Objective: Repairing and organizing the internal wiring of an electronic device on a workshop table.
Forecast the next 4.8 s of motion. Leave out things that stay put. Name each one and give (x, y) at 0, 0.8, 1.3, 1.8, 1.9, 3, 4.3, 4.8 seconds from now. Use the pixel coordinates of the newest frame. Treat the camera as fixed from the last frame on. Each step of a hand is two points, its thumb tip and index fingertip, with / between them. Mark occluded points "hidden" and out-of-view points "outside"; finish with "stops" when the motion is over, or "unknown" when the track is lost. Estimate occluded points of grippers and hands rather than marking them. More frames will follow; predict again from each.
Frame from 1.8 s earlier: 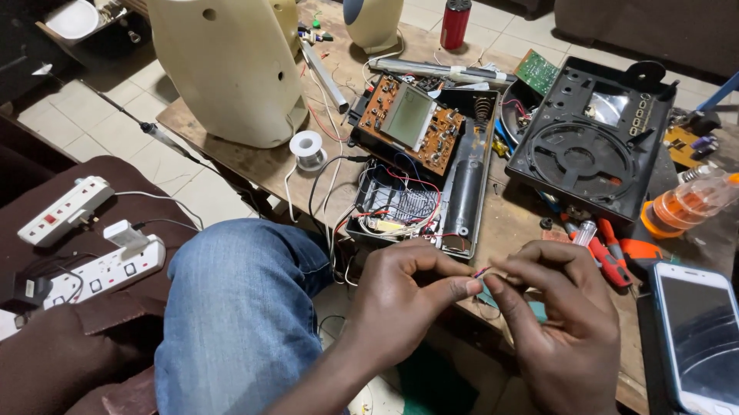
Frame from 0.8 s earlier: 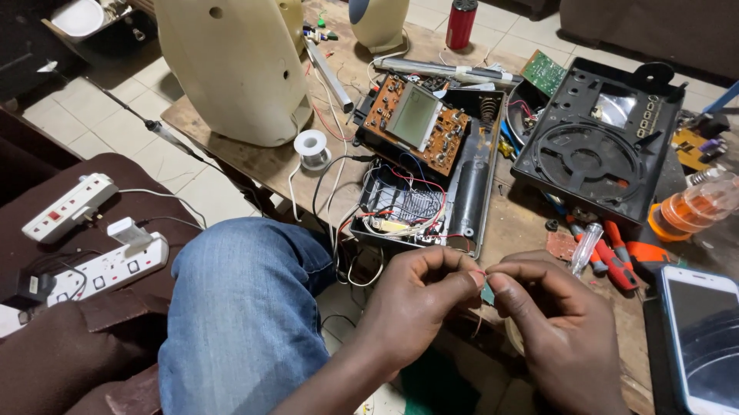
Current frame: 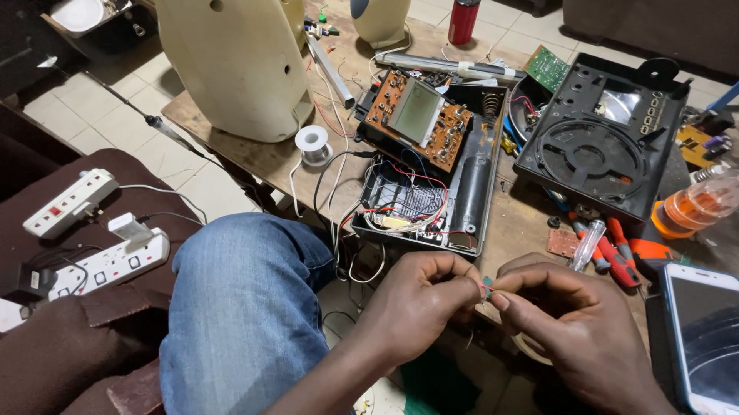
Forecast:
thin USB cable with stripped red and blue leads: (486, 290) (488, 269) (493, 271) (463, 236) (454, 225) (427, 264) (454, 283) (487, 279)
left hand: (480, 288)/(484, 300) (482, 271)/(482, 259) (488, 270)/(486, 269) (458, 243)/(459, 238) (452, 238)/(453, 232) (420, 222)/(437, 229) outside (486, 297)/(476, 260)
right hand: (497, 297)/(492, 298) (503, 281)/(498, 273) (501, 281)/(504, 273) (535, 271)/(543, 282) (555, 276)/(573, 284) (440, 307)/(446, 287) (505, 261)/(504, 258) (507, 287)/(507, 283)

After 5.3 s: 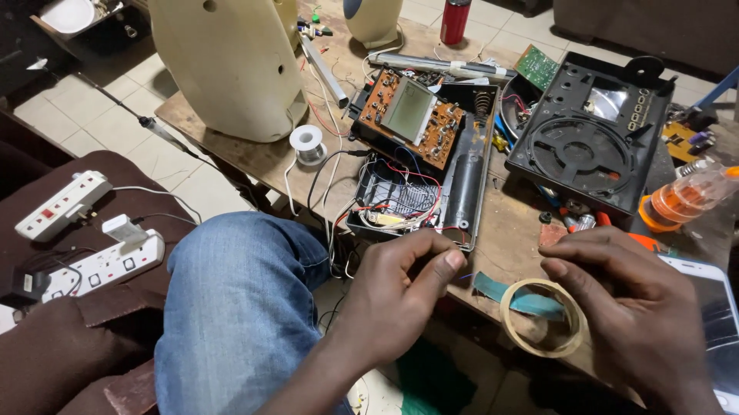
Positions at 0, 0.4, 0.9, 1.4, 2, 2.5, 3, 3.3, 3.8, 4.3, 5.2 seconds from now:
thin USB cable with stripped red and blue leads: (468, 267) (467, 267) (470, 268) (469, 269) (472, 278) (446, 278) (392, 263) (388, 171) (378, 156) stops
left hand: (458, 256)/(464, 269) (457, 252)/(463, 265) (460, 256)/(465, 270) (462, 255)/(466, 267) (504, 296)/(496, 278) (454, 240)/(456, 233) (365, 183)/(367, 180) (336, 120)/(340, 118) (357, 146)/(357, 136) (354, 157)/(362, 146) (353, 157)/(364, 148)
right hand: (547, 265)/(545, 259) (537, 281)/(538, 250) (536, 274)/(539, 257) (540, 268)/(532, 271) (501, 288)/(499, 299) (446, 305)/(437, 293) (431, 262)/(420, 253) (430, 175)/(430, 176) (395, 164)/(391, 166) (398, 167)/(394, 169) (393, 166)/(391, 163)

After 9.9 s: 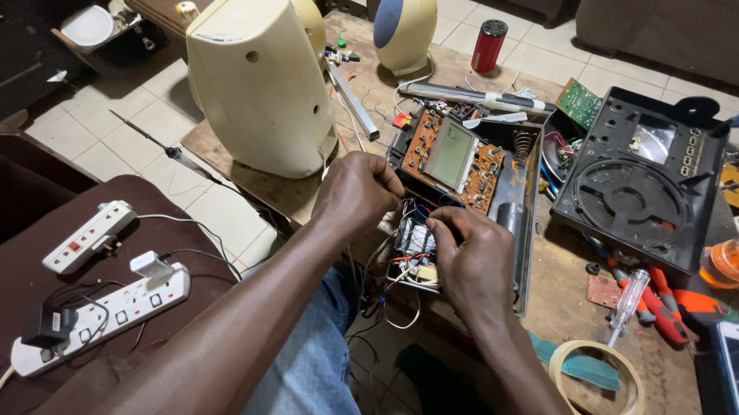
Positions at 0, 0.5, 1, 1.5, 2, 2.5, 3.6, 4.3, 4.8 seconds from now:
thin USB cable with stripped red and blue leads: (419, 210) (420, 210) (422, 210) (419, 211) (416, 213) (417, 213) (427, 336) (460, 371) (462, 374)
left hand: (389, 202)/(405, 199) (390, 204)/(405, 198) (391, 202)/(406, 197) (392, 200)/(407, 197) (392, 203)/(406, 198) (392, 201)/(405, 198) (355, 180)/(347, 189) (161, 253)/(153, 253) (187, 239)/(181, 240)
right hand: (434, 217)/(429, 212) (435, 217)/(431, 214) (437, 218)/(433, 215) (432, 219)/(430, 216) (430, 220)/(426, 217) (430, 218)/(427, 215) (479, 319)/(480, 320) (524, 370)/(521, 371) (525, 370)/(523, 364)

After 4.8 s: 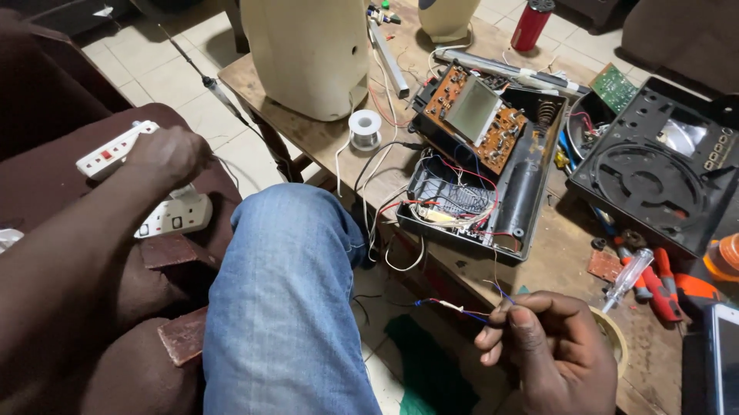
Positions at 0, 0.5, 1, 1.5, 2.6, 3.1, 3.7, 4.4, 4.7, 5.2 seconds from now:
thin USB cable with stripped red and blue leads: (457, 308) (494, 366) outside (432, 254) (440, 330) (415, 396) (410, 382) (397, 382) stops
left hand: (213, 165)/(207, 165) (177, 40)/(173, 45) (423, 140)/(453, 196) (423, 201)/(431, 208) (391, 348)/(420, 325) (402, 203)/(417, 215) (413, 153)/(408, 154) (401, 149)/(419, 148) (407, 151)/(418, 151) (411, 151)/(415, 151)
right hand: (519, 307)/(517, 305) (589, 355)/(571, 348) (455, 375)/(450, 348) outside/(478, 395) (432, 337)/(431, 318) (421, 408)/(420, 397) (437, 387)/(423, 388) (427, 391)/(416, 393) (428, 400)/(414, 389) (424, 404)/(415, 391)

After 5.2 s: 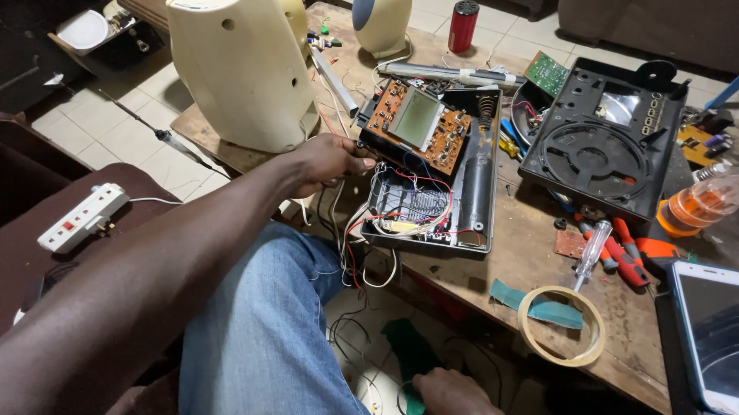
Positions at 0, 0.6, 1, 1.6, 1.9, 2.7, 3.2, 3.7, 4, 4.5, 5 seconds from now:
black power cord with barrel plug: (365, 153) (322, 152) (456, 317) (553, 344) (544, 353) (567, 342) (562, 342) (564, 339) (537, 294) (527, 285) (529, 292)
left hand: (370, 166)/(373, 166) (311, 155)/(325, 148) (457, 330)/(466, 309) (551, 349)/(562, 329) (537, 352)/(552, 336) (555, 342)/(574, 326) (555, 348)/(575, 333) (558, 337)/(577, 333) (532, 281)/(542, 274) (526, 274)/(529, 263) (531, 281)/(533, 267)
right hand: (432, 413)/(422, 401) (437, 398)/(424, 398) (465, 406)/(455, 396) (529, 349)/(539, 340) (508, 357)/(541, 345) (530, 375)/(548, 398) (560, 371)/(531, 395) (551, 371)/(519, 387) (534, 341)/(542, 330) (554, 324)/(530, 311) (550, 311)/(531, 317)

